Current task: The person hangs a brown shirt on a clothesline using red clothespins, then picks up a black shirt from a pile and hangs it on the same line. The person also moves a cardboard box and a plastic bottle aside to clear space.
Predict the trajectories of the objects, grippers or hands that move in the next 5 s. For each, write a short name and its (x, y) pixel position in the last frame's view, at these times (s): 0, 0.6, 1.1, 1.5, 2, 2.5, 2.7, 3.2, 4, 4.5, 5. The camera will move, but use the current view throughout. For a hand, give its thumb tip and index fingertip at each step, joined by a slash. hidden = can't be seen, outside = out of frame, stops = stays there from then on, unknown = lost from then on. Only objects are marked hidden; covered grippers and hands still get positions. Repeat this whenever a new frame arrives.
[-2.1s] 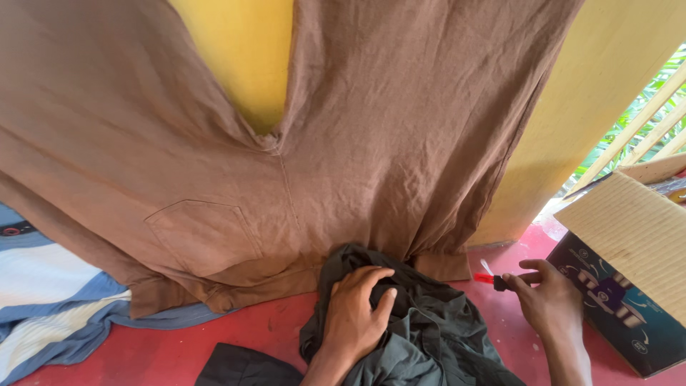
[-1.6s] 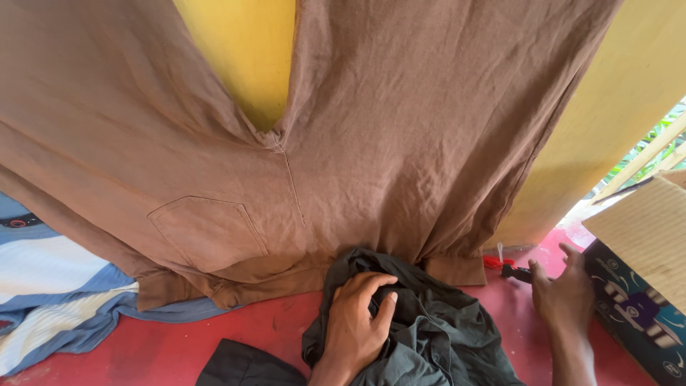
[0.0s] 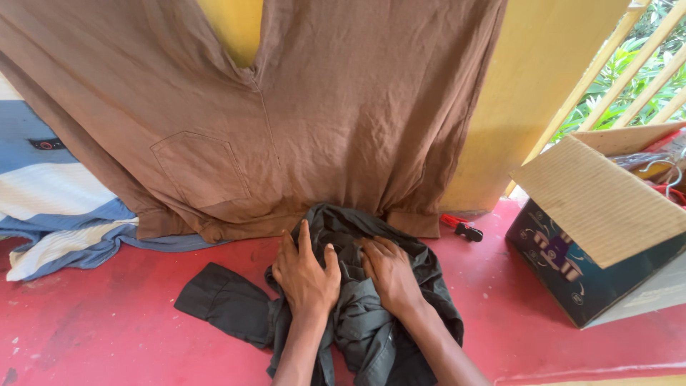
black shirt: (359, 300) (425, 299) (481, 279) (467, 268) (432, 273) (422, 271) (428, 269) (445, 270) (479, 277) stops
red clothespin: (452, 221) (452, 221) (452, 221) (438, 215) (432, 218) (424, 220) stops
left hand: (329, 247)/(304, 222) (391, 250)/(374, 248) (433, 249)/(424, 250) (418, 248)/(411, 245) (394, 234)/(380, 231) (388, 235)/(376, 227) (389, 242)/(384, 236) (413, 253)/(410, 247) (425, 232)/(427, 226) (500, 205)/(492, 188) (481, 210)/(466, 195)
right hand: (363, 257)/(361, 243) (442, 263)/(435, 259) (472, 227)/(465, 204) (453, 228)/(440, 209) (429, 230)/(417, 216) (434, 248)/(418, 226) (424, 238)/(406, 220) (438, 242)/(433, 227) (478, 233)/(483, 213) (494, 248)/(504, 206) (557, 312)/(535, 270)

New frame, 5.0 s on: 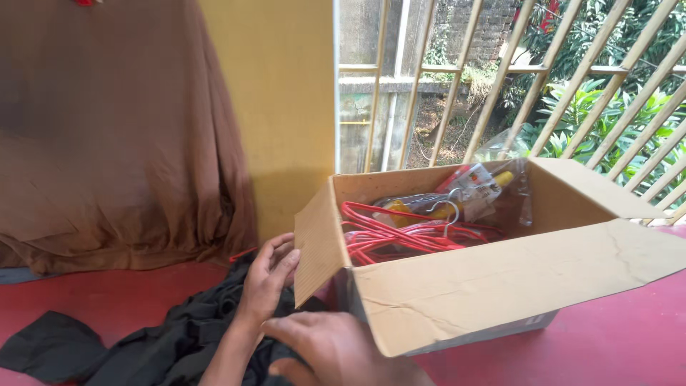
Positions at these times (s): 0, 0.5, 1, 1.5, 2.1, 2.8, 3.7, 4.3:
open cardboard box of hangers: (456, 257) (456, 261) (492, 267) (477, 253) (462, 266) (461, 276) (466, 279) (537, 265)
left hand: (293, 250)/(293, 233) (305, 253)/(313, 236) (337, 233)/(322, 199) (347, 248)/(340, 200) (329, 256)/(323, 211) (323, 247)/(324, 207) (329, 247)/(331, 207) (418, 229)/(408, 193)
right hand: (278, 373)/(267, 325) (402, 309)/(394, 277) (372, 339)/(382, 269) (373, 331)/(381, 286) (351, 350)/(363, 287) (358, 310)/(360, 261) (485, 302)/(503, 286) (584, 268)/(579, 265)

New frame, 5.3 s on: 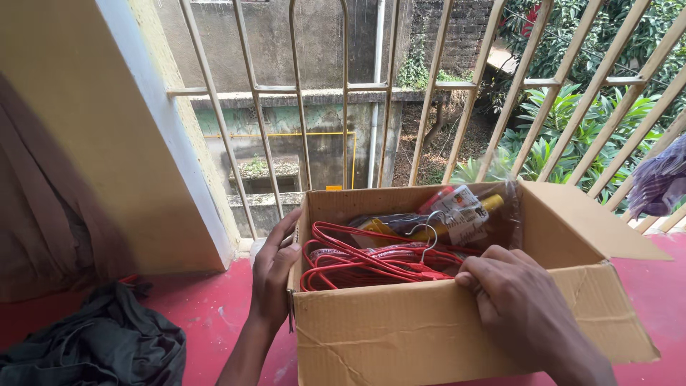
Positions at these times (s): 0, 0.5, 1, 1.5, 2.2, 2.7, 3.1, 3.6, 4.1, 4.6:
open cardboard box of hangers: (439, 284) (479, 268) (548, 251) (565, 241) (554, 272) (554, 272) (554, 272) hidden hidden hidden
clear plastic bottle with blue label: (258, 252) (258, 252) (258, 252) (258, 252) (258, 252) (258, 252) (258, 252) (190, 254) outside outside
left hand: (292, 249)/(299, 211) (336, 235)/(333, 204) (460, 214)/(427, 186) (500, 219)/(467, 179) (340, 288)/(337, 252) (227, 298)/(227, 274) (168, 297)/(168, 293) (204, 319)/(206, 297) (175, 302)/(188, 270) (121, 295)/(134, 259)
right hand: (465, 281)/(466, 274) (505, 254)/(504, 254) (607, 218)/(602, 221) (584, 203)/(616, 157) (356, 301)/(366, 260) (291, 318)/(297, 278) (317, 293)/(301, 253) (309, 293)/(304, 249) (189, 322)/(191, 259) (168, 344)/(167, 314)

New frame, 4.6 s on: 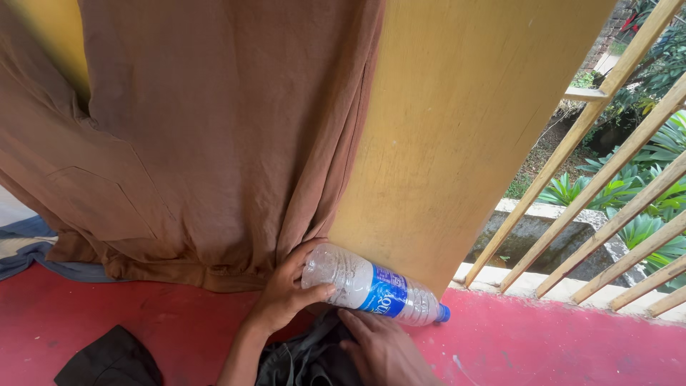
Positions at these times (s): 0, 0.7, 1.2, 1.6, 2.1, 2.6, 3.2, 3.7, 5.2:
red clothespin: hidden hidden (437, 352) (462, 355) stops
clear plastic bottle with blue label: (375, 288) (388, 345) (379, 339) (401, 324) (462, 360) (462, 331) (329, 312) (349, 302) hidden
left hand: (332, 290)/(326, 242) (348, 290)/(343, 252) (330, 288)/(326, 256) (332, 287)/(332, 261) (343, 288)/(351, 261) (332, 290)/(321, 262) (266, 272)/(242, 258) (287, 268)/(266, 249) (578, 321)/(560, 276)
right hand: (345, 348)/(344, 311) (387, 348)/(388, 330) (447, 332)/(447, 327) (461, 324)/(478, 311) (516, 296)/(508, 280) (534, 303)/(527, 298) (407, 290)/(415, 278) (433, 293)/(434, 281) outside

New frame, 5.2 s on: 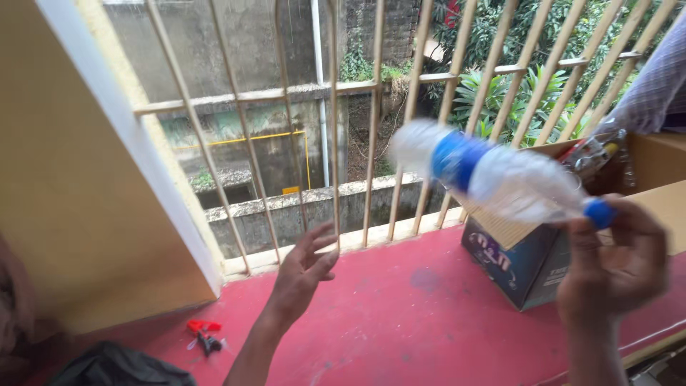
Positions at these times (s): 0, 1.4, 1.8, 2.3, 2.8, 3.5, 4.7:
red clothespin: (204, 326) (204, 326) (204, 326) (204, 326) (204, 326) (204, 326) (166, 335)
black clothespin: (208, 344) (208, 344) (208, 344) (208, 344) (222, 337) (237, 329) (181, 336)
open cardboard box of hangers: (563, 220) (490, 228) (552, 226) stops
clear plastic bottle with blue label: (493, 177) (521, 145) (585, 131) (585, 131) hidden hidden hidden
left hand: (334, 254)/(328, 225) (442, 211)/(444, 179) (447, 195)/(445, 157) (388, 184)/(377, 145) (300, 242)/(286, 204) (187, 326)/(189, 321) (159, 340)/(160, 337)
right hand: (577, 225)/(613, 211) (608, 123)/(610, 104) (559, 144)/(586, 111) (491, 163)/(505, 122) (421, 222)/(426, 181) (258, 345)/(265, 304) (222, 341)/(213, 307)

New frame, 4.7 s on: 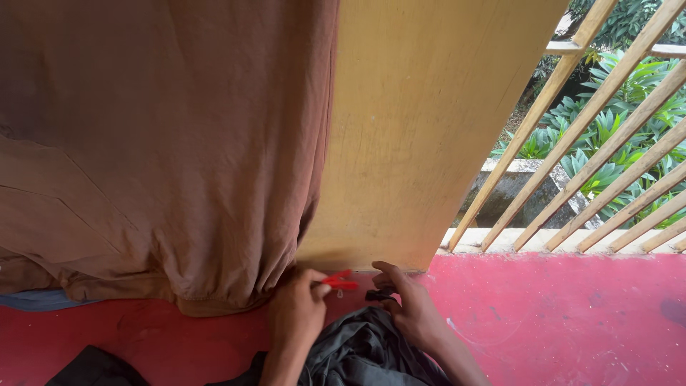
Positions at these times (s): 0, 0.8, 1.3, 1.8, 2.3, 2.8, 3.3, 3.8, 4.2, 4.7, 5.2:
black shirt: (359, 354) (354, 367) (393, 345) (376, 337) (447, 352) (503, 351) (534, 341) (554, 344) (536, 332) (585, 357) (599, 351)
red clothespin: (339, 282) (334, 265) (284, 246) stops
black clothespin: (379, 294) (390, 281) (390, 281) (390, 281) (390, 281) (390, 281) (390, 281) (390, 281) (390, 281) (390, 281) hidden
left hand: (325, 283)/(322, 280) (335, 270)/(332, 264) (355, 290)/(335, 290) (359, 264)/(348, 243) (387, 294)/(388, 269) (466, 281)/(461, 255) (450, 280)/(461, 264) (522, 300)/(495, 273) (487, 261)/(474, 259) (524, 249)/(520, 245) (498, 259)/(480, 250)
right hand: (382, 303)/(377, 265) (363, 354)/(361, 300) (445, 273)/(435, 250) (414, 344)/(419, 274) (513, 281)/(489, 257) (502, 306)/(500, 282) (672, 313)/(673, 312) (538, 326)/(535, 306) (577, 337)/(580, 332) (547, 319)/(579, 264) (682, 243)/(678, 235)

